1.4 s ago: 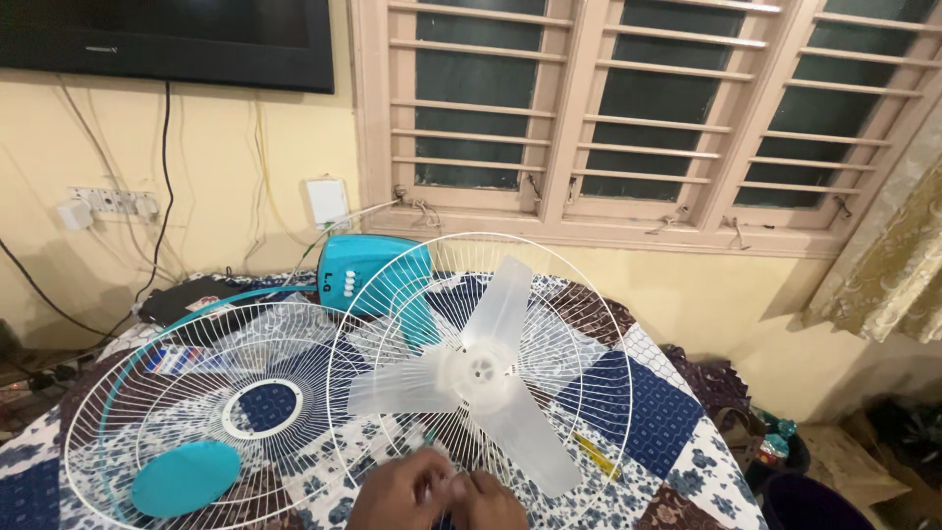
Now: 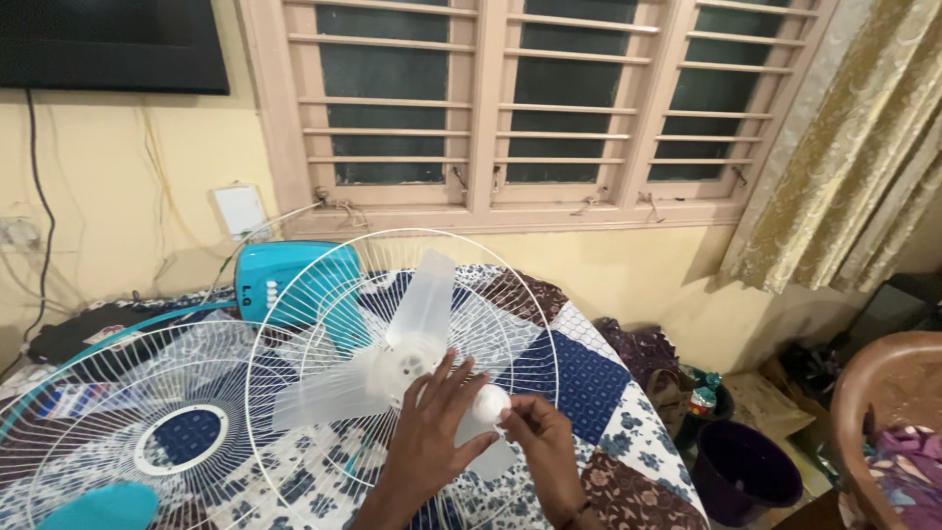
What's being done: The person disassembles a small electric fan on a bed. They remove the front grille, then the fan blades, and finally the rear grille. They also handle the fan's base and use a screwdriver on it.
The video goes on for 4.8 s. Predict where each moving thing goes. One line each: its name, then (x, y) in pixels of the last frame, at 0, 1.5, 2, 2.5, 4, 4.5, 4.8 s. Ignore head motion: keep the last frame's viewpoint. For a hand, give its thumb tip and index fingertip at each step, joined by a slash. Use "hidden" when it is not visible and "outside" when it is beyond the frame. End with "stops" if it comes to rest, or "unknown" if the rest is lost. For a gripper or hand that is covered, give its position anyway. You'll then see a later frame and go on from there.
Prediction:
small white round blade cap: (490, 403) (523, 443) hidden hidden hidden hidden hidden
left hand: (493, 436)/(483, 379) (412, 399)/(399, 368) (329, 390)/(310, 356) (394, 358)/(369, 331) (380, 395)/(364, 378) (404, 379)/(377, 372) (410, 378)/(377, 370)
right hand: (504, 412)/(499, 409) (537, 389)/(545, 378) (423, 369)/(441, 341) (423, 410)/(432, 362) (409, 359)/(426, 344) (414, 364)/(432, 360) (412, 365)/(431, 365)

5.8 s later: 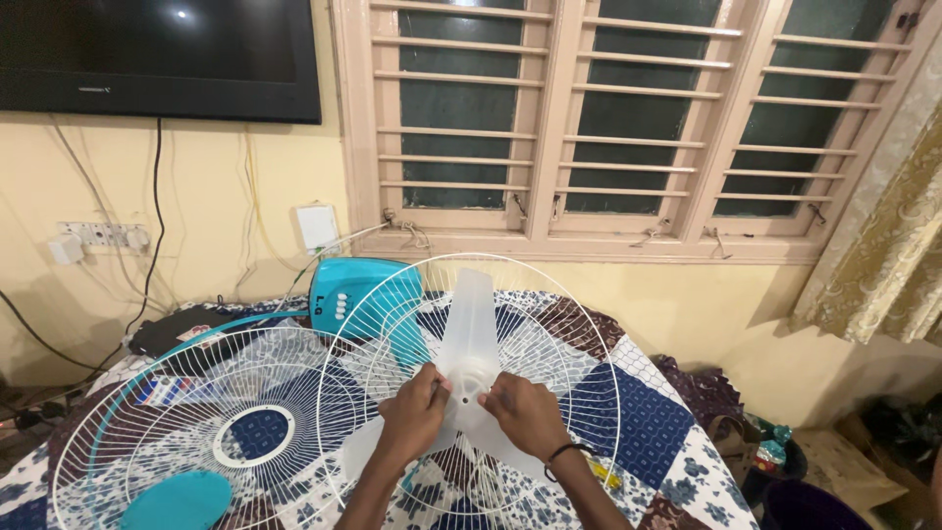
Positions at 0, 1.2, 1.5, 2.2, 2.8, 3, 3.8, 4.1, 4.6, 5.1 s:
left hand: (446, 383)/(441, 385) (467, 382)/(459, 390) (460, 384)/(464, 386) (442, 428)/(432, 416) (463, 416)/(438, 379) (458, 409)/(426, 365) (458, 403)/(437, 373) (455, 417)/(442, 395) (424, 453)/(422, 431) (442, 364)/(417, 323)
right hand: (478, 397)/(499, 402) (484, 396)/(492, 406) (492, 382)/(484, 396) (488, 396)/(486, 402) (483, 394)/(488, 412) (485, 392)/(487, 413) (475, 407)/(481, 422) (503, 397)/(502, 416) (502, 403)/(498, 416) (481, 427)/(482, 431)

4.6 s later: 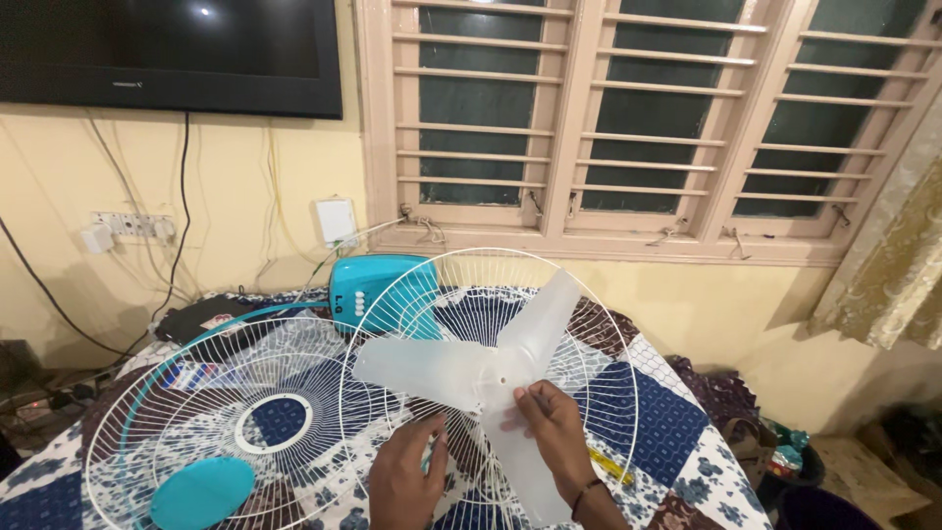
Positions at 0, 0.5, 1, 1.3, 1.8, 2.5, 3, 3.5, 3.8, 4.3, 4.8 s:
translucent three-blade fan propeller: (500, 380) (483, 393) (483, 405) (461, 395) (463, 411) (427, 425) (339, 448) (220, 432) (233, 431) (275, 423) (262, 426)
left hand: (442, 437)/(439, 416) (461, 351)/(437, 310) (481, 372)/(455, 400) (443, 360)/(431, 388) (443, 395)/(443, 409) (400, 433)/(395, 426) (295, 454)/(293, 458) (188, 469)/(191, 457) (219, 445)/(209, 441) (271, 445)/(244, 447) (261, 468)/(233, 453)
right hand: (518, 391)/(514, 404) (497, 414)/(497, 418) (509, 422)/(511, 417) (540, 421)/(543, 417) (537, 415)/(540, 418) (501, 426)/(506, 424) (457, 448)/(462, 433) (384, 464)/(392, 425) (351, 489)/(348, 460) (370, 471)/(371, 444) (357, 476)/(362, 429)

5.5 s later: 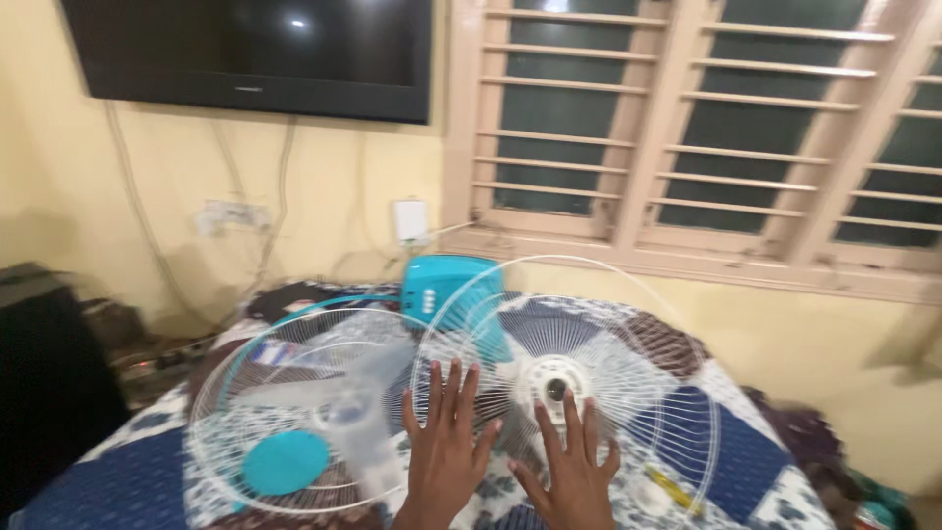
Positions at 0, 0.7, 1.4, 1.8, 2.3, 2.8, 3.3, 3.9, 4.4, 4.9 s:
translucent three-blade fan propeller: (347, 411) (347, 411) (347, 411) (347, 411) (347, 411) (347, 411) (347, 411) (347, 411) (347, 411) (339, 384)
teal table fan body with white rear grille: (536, 380) (536, 380) (536, 380) (536, 380) (540, 373) (549, 364) (546, 364) (554, 358) (578, 346) (571, 350)
white wire grille with teal center disc: (313, 412) (313, 412) (313, 412) (313, 412) (313, 412) (313, 412) (313, 412) (313, 412) (313, 412) (305, 386)
left hand: (496, 424)/(471, 371) (562, 411)/(551, 373) (559, 433)/(551, 379) (470, 395)/(445, 356) (433, 379)/(431, 377) (447, 372)/(451, 375) (438, 381)/(442, 381) (473, 392)/(465, 389) (486, 445)/(474, 408) (426, 433)/(431, 400)
right hand: (516, 466)/(537, 404) (609, 459)/(627, 419) (622, 465)/(649, 431) (673, 478)/(701, 469) (679, 468)/(683, 460) (681, 467)/(690, 470) (644, 493)/(659, 501) (647, 475)/(643, 473) (692, 448)/(688, 445) (683, 455)/(676, 456)

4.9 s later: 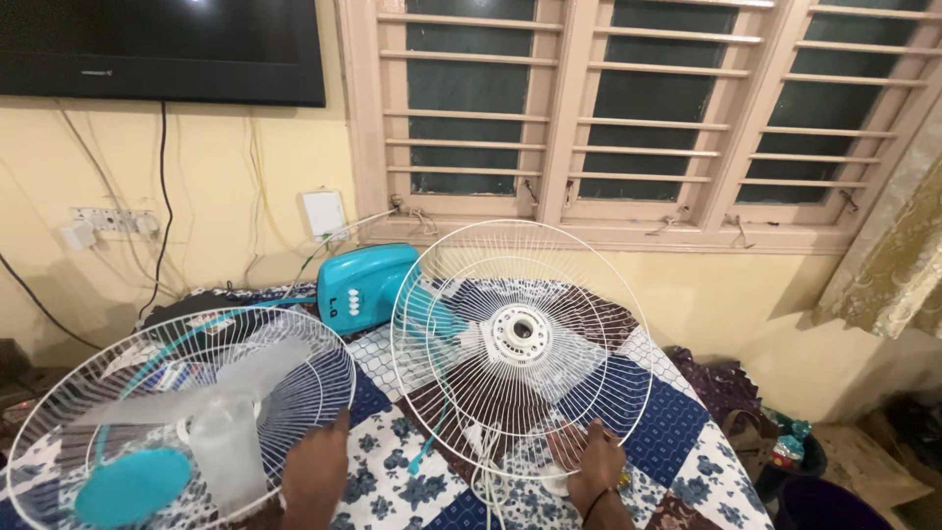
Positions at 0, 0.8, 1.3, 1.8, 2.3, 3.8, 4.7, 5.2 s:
translucent three-blade fan propeller: (221, 412) (202, 430) stops
teal table fan body with white rear grille: (486, 334) (487, 343) (494, 347) (493, 345) (496, 330) (505, 339) (507, 348) (502, 356)
white wire grille with teal center disc: (183, 420) (157, 437) stops
left hand: (336, 446)/(340, 410) (396, 383)/(401, 390) (436, 402)/(430, 383) (405, 377)/(414, 377) (425, 412)/(415, 407) (425, 416)/(390, 428) (380, 341)/(382, 323) (372, 348)/(365, 328)
right hand: (597, 422)/(592, 423) (624, 430)/(623, 419) (539, 427)/(613, 390) (472, 450)/(443, 408) (536, 431)/(481, 400) (526, 383)/(522, 359) (387, 455)/(451, 389) (433, 473)/(456, 404)

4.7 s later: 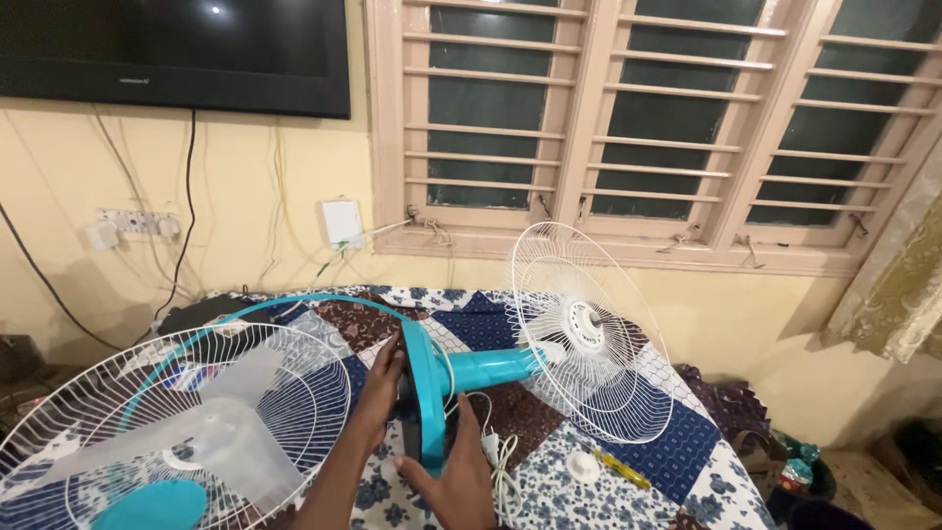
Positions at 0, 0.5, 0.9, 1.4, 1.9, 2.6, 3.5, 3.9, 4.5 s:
teal table fan body with white rear grille: (523, 359) (518, 367) (523, 358) (515, 355) (480, 354) (476, 357) (481, 358) (489, 356) (492, 356)
left hand: (397, 348)/(399, 330) (390, 354)/(383, 335) (420, 344)/(422, 344) (420, 359)/(431, 367) (402, 383)/(405, 405) (443, 396)/(428, 388) (451, 412)/(433, 378) (518, 410)/(502, 368) (508, 412)/(491, 369)
right hand: (403, 461)/(466, 398) (447, 481)/(471, 413) (491, 479)/(503, 410) (509, 478)/(512, 415) (515, 461)/(519, 404) (539, 423)/(551, 392) (525, 456)/(547, 414) (584, 461)/(611, 415) (609, 484)/(613, 448)

